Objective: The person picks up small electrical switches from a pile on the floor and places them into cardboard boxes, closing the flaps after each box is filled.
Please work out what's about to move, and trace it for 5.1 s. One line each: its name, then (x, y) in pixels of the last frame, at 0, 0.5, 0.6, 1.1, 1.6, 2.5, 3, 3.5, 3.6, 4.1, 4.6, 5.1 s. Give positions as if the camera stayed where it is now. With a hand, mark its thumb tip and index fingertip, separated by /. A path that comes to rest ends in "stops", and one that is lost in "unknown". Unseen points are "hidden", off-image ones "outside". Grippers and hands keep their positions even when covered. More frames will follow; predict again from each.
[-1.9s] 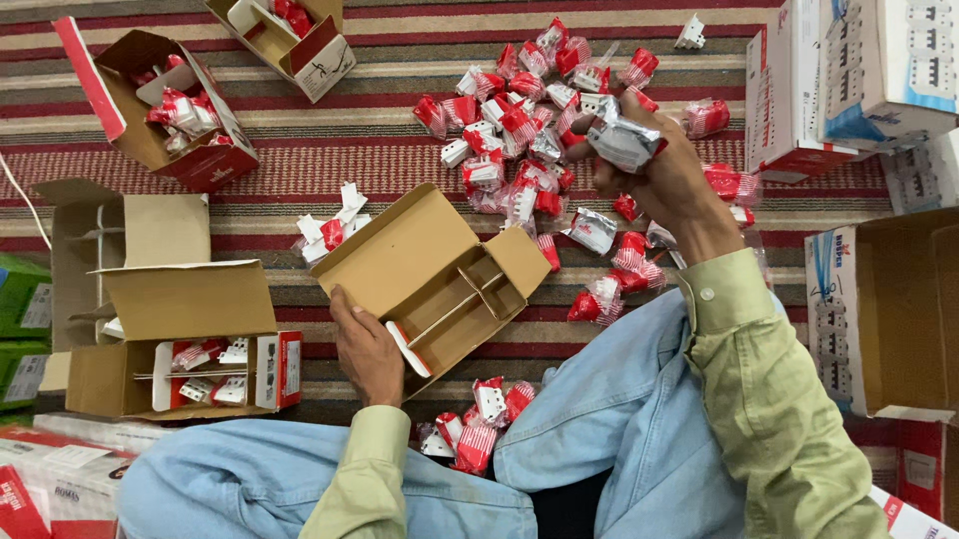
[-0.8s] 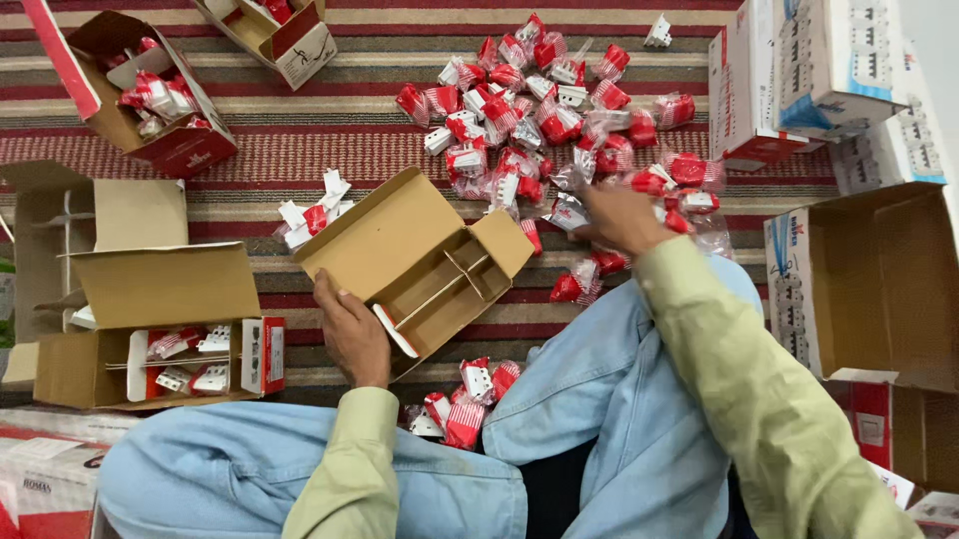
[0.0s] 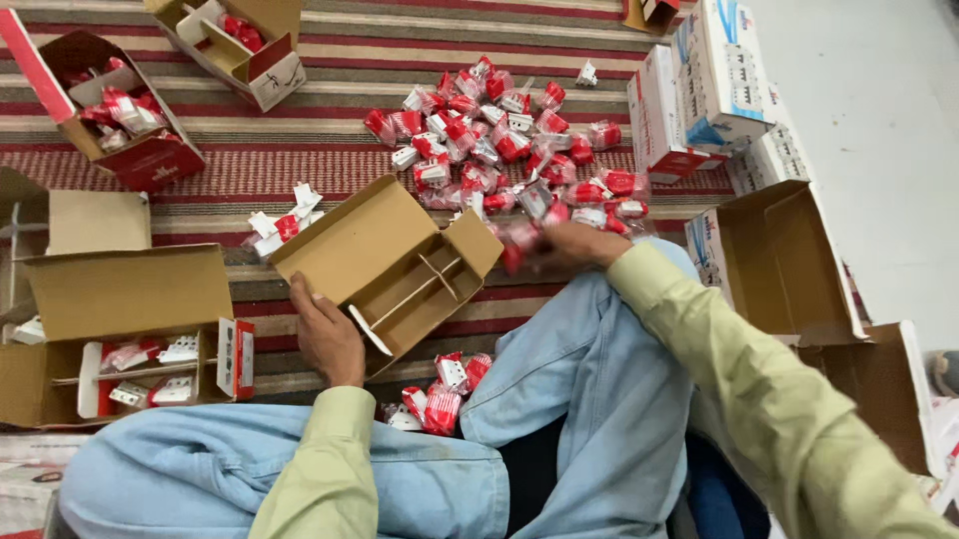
flat clear and red plastic wrapper: hidden hidden hidden (649, 233) (649, 233) (653, 220) (452, 270) (426, 303) stops
switch in red striped wrapper: hidden hidden hidden hidden hidden hidden (615, 128) (582, 150) (578, 155) (571, 165) (567, 171) (579, 154)
bunch of red wrapped switches: (521, 243) (530, 225) stops
right hand: (540, 282)/(538, 277) (733, 260)/(707, 258) (705, 256)/(676, 243) (586, 230)/(587, 185) (621, 198)/(639, 144) (662, 217)/(657, 190) (607, 128)/(601, 115) (580, 146)/(561, 143) (562, 179)/(558, 152) (560, 194)/(564, 158) (566, 202)/(561, 158) (571, 166)/(579, 178)

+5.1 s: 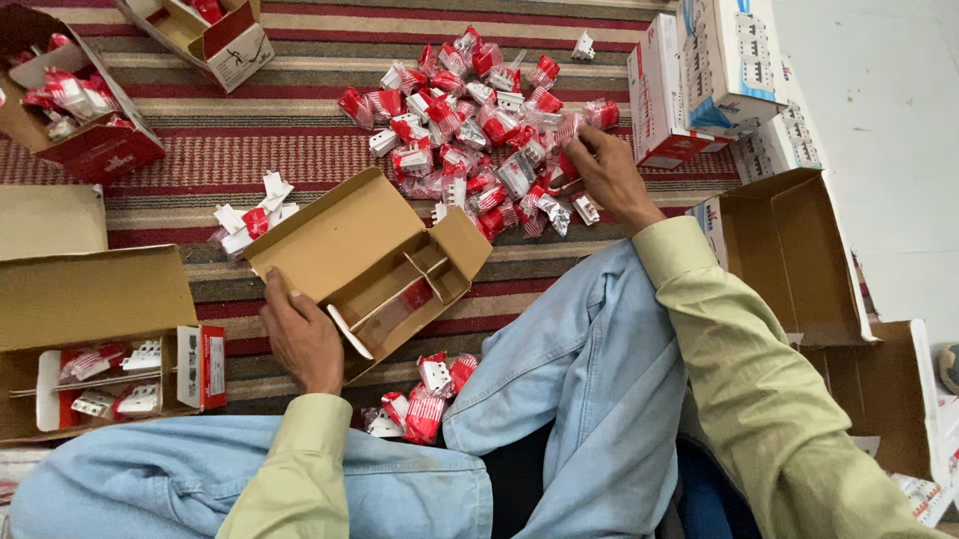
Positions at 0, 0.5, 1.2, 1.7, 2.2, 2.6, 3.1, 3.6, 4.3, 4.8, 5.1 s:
open cardboard switch box with dividers: (379, 275) (375, 274) (399, 274) (399, 274) (397, 268) (395, 265) (382, 279) (373, 278) (355, 285) (404, 276) (400, 276)
flat clear and red plastic wrapper: (405, 301) (404, 306) (545, 204) (601, 208) stops
switch in red striped wrapper: hidden (612, 152) (612, 152) (622, 111) (499, 158) (497, 160) (499, 167) (497, 165) (499, 169) (518, 149) (511, 159)
left hand: (292, 295)/(272, 270) (382, 328)/(355, 316) (525, 252)/(525, 245) (355, 309)/(351, 280) (369, 320)/(352, 279) (368, 318)/(351, 278) (364, 317)/(346, 278) (365, 315)/(352, 281) (350, 338)/(325, 299) (385, 335)/(357, 288) (381, 337)/(355, 288)
right hand: (560, 148)/(569, 161) (617, 145)/(635, 129) (602, 193)/(632, 177) (611, 111)/(627, 125) (510, 163)/(497, 134) (505, 159)/(491, 127) (494, 193)/(484, 147) (496, 164)/(484, 150) (488, 185)/(486, 156) (509, 158)/(521, 150) (506, 151)/(505, 161)

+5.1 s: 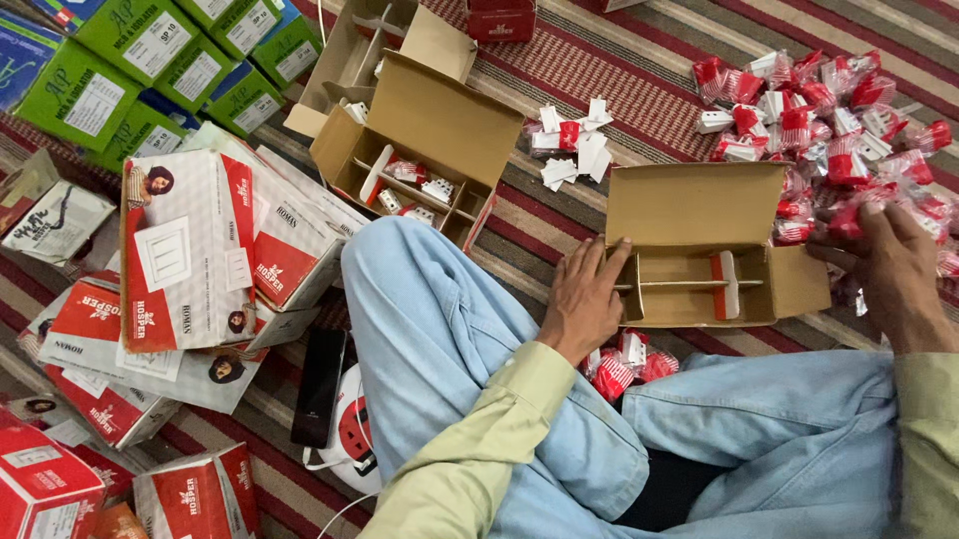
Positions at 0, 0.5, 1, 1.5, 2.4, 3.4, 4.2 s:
open cardboard switch box with dividers: (697, 258) (697, 258) (681, 257) (680, 258) (626, 204) outside outside
switch in red striped wrapper: (854, 213) (859, 217) (857, 207) (836, 213) (639, 352) hidden (608, 245)
left hand: (615, 296)/(626, 242) (612, 295)/(626, 242) (595, 286)/(607, 233) (588, 295)/(603, 228) (559, 273)/(551, 215) (645, 314)/(647, 255) (656, 306)/(663, 255)
right hand: (867, 202)/(851, 211) (866, 203)/(851, 219) (834, 227)/(854, 217) (822, 238)/(852, 199) (638, 370)/(630, 328) outside/(893, 252) (705, 261)/(703, 253)

